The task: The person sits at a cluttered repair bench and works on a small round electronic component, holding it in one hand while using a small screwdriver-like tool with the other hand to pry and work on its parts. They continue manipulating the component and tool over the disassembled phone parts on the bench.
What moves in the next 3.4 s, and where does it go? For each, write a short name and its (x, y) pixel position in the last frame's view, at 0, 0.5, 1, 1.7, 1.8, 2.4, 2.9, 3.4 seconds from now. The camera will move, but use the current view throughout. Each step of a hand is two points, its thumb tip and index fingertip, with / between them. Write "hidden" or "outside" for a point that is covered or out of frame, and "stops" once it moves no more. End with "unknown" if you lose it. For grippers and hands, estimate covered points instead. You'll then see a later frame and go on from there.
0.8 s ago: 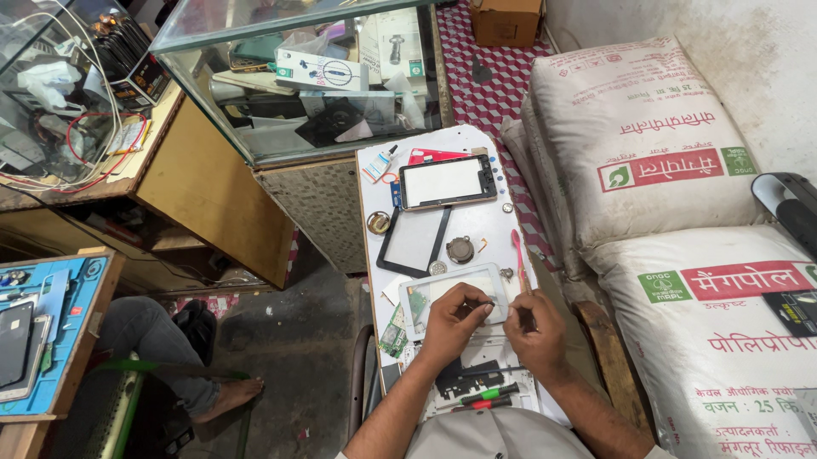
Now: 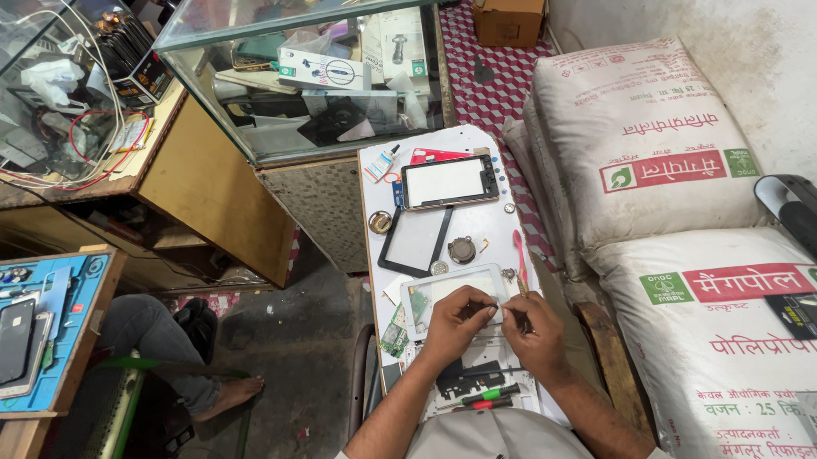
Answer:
small copper-colored screwdriver: (522, 289) (523, 288) (523, 288) (520, 287) (520, 287) (522, 287) (517, 319) (513, 315)
left hand: (492, 311)/(491, 305) (491, 309)/(489, 304) (490, 309)/(488, 305) (488, 306)/(486, 302) (488, 306)/(486, 301) (484, 303)/(482, 298) (479, 297)/(478, 284) (478, 296)/(483, 285)

